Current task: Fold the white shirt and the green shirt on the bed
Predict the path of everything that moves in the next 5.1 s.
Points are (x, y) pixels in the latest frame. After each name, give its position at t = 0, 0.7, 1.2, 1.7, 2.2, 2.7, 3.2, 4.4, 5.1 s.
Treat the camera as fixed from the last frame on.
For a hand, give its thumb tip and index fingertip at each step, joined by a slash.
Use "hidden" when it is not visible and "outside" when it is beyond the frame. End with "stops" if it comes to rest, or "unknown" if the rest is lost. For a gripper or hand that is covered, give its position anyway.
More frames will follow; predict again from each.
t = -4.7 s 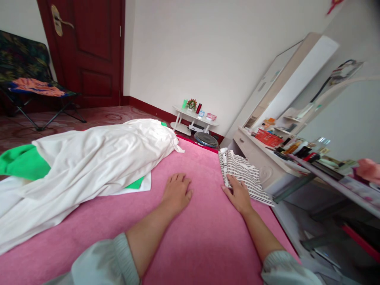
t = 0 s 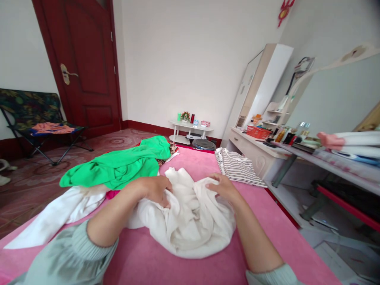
white T-shirt with pastel lettering: (190, 214) (200, 195) (198, 184) (199, 179) (196, 185) (197, 182) (203, 182) (193, 220) (201, 204)
left hand: (168, 207)/(173, 197) (182, 206)/(184, 198) (163, 176)/(170, 170) (161, 150)/(152, 143) (175, 166)/(176, 166) (184, 222)/(189, 197) (172, 188)/(180, 188) outside (202, 193)/(202, 184)
right hand: (207, 185)/(206, 179) (249, 167)/(252, 169) (261, 155)/(264, 156) (247, 158)/(257, 149) (229, 180)/(232, 177) (229, 188)/(240, 179) (242, 173)/(241, 175) (266, 277)/outside (218, 175)/(222, 176)

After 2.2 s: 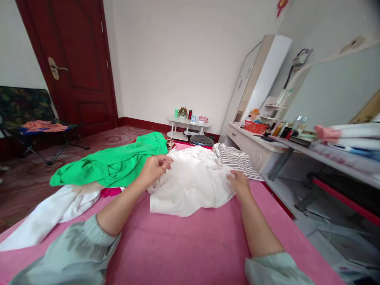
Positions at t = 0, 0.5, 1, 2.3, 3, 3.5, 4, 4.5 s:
white T-shirt with pastel lettering: (193, 180) (194, 178) (199, 177) (190, 215) (200, 204) (204, 204) stops
left hand: (172, 162)/(173, 162) (181, 217)/(186, 193) (169, 185)/(177, 184) outside (200, 188)/(200, 179) unknown
right hand: (227, 174)/(229, 171) (226, 183)/(237, 174) (239, 168)/(239, 169) (263, 268)/(268, 283) (216, 170)/(220, 171) (244, 160)/(246, 157) (225, 158)/(224, 149) (215, 158)/(222, 150)

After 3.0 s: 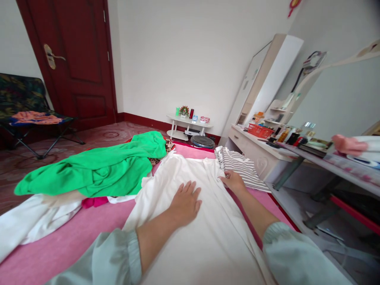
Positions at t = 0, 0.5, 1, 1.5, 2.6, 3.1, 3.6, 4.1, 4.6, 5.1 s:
white T-shirt with pastel lettering: (199, 218) (203, 215) (204, 215) (203, 218) (182, 215) (192, 228) (187, 212) (189, 213) (190, 207) (190, 208)
right hand: (218, 178)/(223, 179) (250, 169)/(252, 165) (228, 166)/(228, 155) (217, 164)/(226, 156) (199, 182)/(201, 176) (214, 179)/(213, 174) (219, 177)/(218, 174) (208, 182)/(205, 179) (206, 161)/(210, 155) (208, 159)/(209, 157)

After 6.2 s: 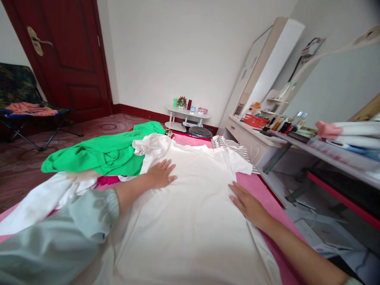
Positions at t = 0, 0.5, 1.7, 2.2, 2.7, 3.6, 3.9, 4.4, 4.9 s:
white T-shirt with pastel lettering: (190, 202) (192, 204) (185, 208) (170, 206) (166, 195) (200, 186) (201, 191) (201, 189) (205, 194)
left hand: (176, 177)/(174, 166) (151, 187)/(154, 186) (121, 223)/(121, 211) (98, 227)/(82, 237) (88, 249)/(95, 247) (206, 246)/(195, 245) (194, 176)/(192, 162) (194, 178)/(192, 169) (193, 179)/(193, 170)
right hand: (232, 197)/(230, 186) (265, 252)/(272, 258) unknown

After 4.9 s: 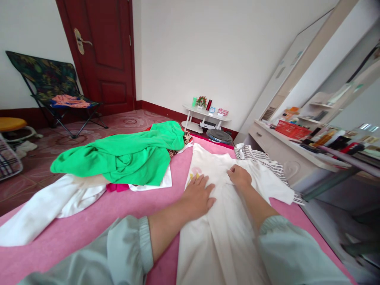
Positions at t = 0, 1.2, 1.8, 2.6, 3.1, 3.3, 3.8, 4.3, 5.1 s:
white T-shirt with pastel lettering: (224, 215) (243, 255) (240, 243) (223, 214) (218, 210) (215, 210) (215, 210) (212, 209) (223, 236)
left hand: (215, 199)/(214, 185) outside unknown
right hand: (230, 172)/(231, 172) outside outside (237, 172)/(235, 170) (212, 161)/(217, 156) (214, 161)/(215, 160) (215, 156)/(216, 150) (199, 155)/(197, 153) (216, 194)/(210, 189)

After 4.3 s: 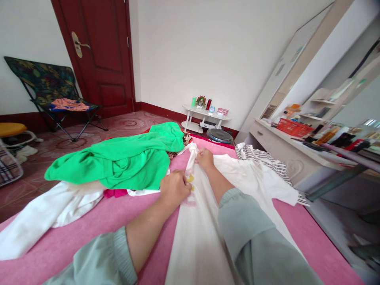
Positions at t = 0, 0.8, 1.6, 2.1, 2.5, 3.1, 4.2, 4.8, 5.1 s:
white T-shirt with pastel lettering: (214, 212) (226, 242) (227, 250) (226, 248) (221, 240) (227, 246) (224, 222) (220, 219) (220, 217)
left hand: (185, 184)/(184, 183) (177, 227)/(198, 244) outside outside (197, 211)/(198, 188) outside/(191, 263) (212, 172)/(207, 161) (211, 173)/(210, 165) (211, 174)/(209, 165)
right hand: (199, 157)/(197, 154) (218, 197)/(212, 193) (218, 201)/(213, 200) (215, 204)/(211, 202) (218, 201)/(215, 195) (222, 199)/(217, 193) (230, 187)/(228, 178) (221, 189)/(217, 186) (234, 170)/(231, 176)

